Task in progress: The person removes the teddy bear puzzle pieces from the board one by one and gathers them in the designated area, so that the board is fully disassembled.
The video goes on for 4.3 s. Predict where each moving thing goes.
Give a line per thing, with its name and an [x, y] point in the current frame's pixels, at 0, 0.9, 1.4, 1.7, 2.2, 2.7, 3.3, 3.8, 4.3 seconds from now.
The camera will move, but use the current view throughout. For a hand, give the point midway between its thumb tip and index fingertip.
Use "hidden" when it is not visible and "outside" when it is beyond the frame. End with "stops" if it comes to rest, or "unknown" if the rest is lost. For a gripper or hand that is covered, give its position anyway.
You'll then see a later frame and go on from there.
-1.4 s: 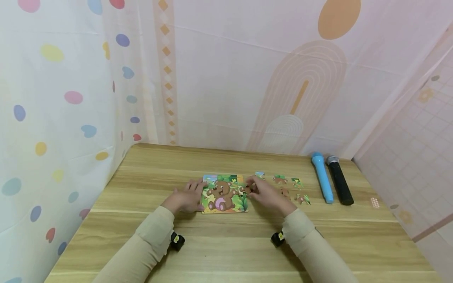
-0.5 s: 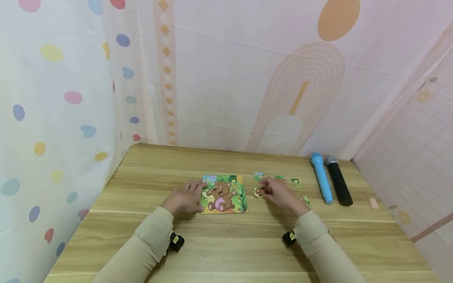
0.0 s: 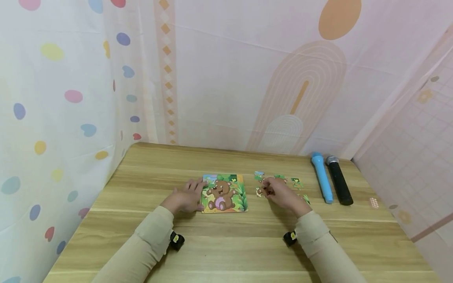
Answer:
right hand: [254, 191] [243, 189] [225, 201] stops

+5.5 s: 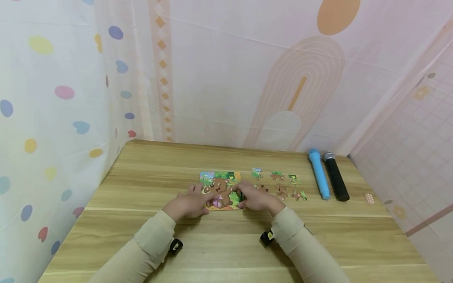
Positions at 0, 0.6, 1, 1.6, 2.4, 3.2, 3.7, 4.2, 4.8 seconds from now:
green leafy corner puzzle piece: [235, 200] [235, 199] [236, 199] [236, 199] [238, 199] [262, 199] [276, 200] [293, 203] [305, 211]
right hand: [224, 197] [224, 196] [224, 196] [224, 196] [228, 194] [250, 194] [265, 195] [281, 200] [291, 210]

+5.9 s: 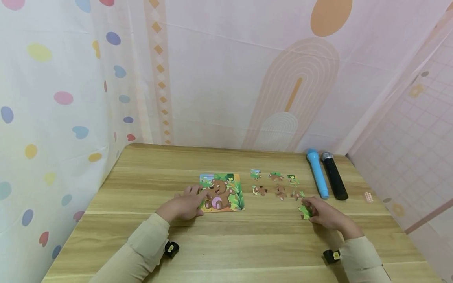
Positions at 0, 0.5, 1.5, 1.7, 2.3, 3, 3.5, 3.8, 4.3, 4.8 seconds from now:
right hand: [293, 209] [279, 196] [215, 202] [215, 202] [214, 202] [214, 203] [215, 205] [214, 201] [214, 204] [218, 200]

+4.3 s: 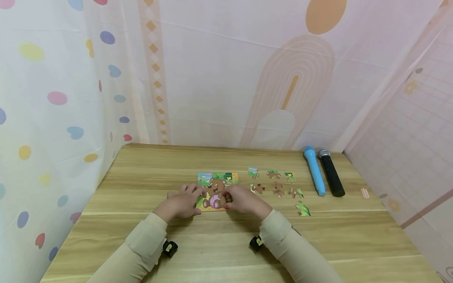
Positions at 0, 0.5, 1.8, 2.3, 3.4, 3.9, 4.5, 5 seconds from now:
puzzle piece with pink belly and foot: [220, 201] [224, 200] [262, 202] [277, 203] [282, 207] stops
right hand: [212, 203] [216, 199] [254, 204] [266, 202] [273, 206] [252, 197] [212, 200] [203, 201]

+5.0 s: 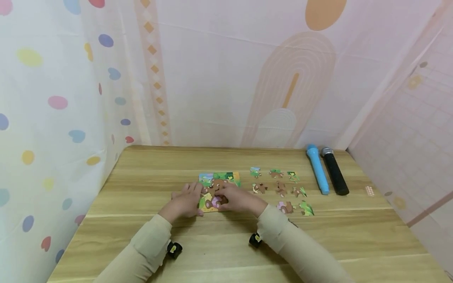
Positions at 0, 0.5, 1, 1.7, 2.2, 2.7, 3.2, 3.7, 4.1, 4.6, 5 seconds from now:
yellow-green corner puzzle piece with foot: [207, 204] [207, 204] [207, 203] [211, 202] [220, 201] [230, 202] [236, 203] [246, 203] [252, 204] [260, 205] [263, 206]
right hand: [205, 202] [203, 200] [202, 200] [207, 200] [215, 199] [223, 200] [230, 201] [239, 202] [245, 203] [253, 205] [256, 206]

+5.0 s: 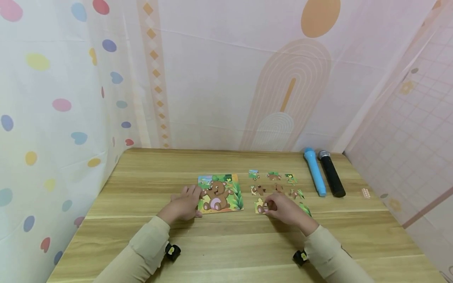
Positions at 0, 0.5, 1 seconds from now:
right hand: [254, 208] [254, 204] [229, 195]

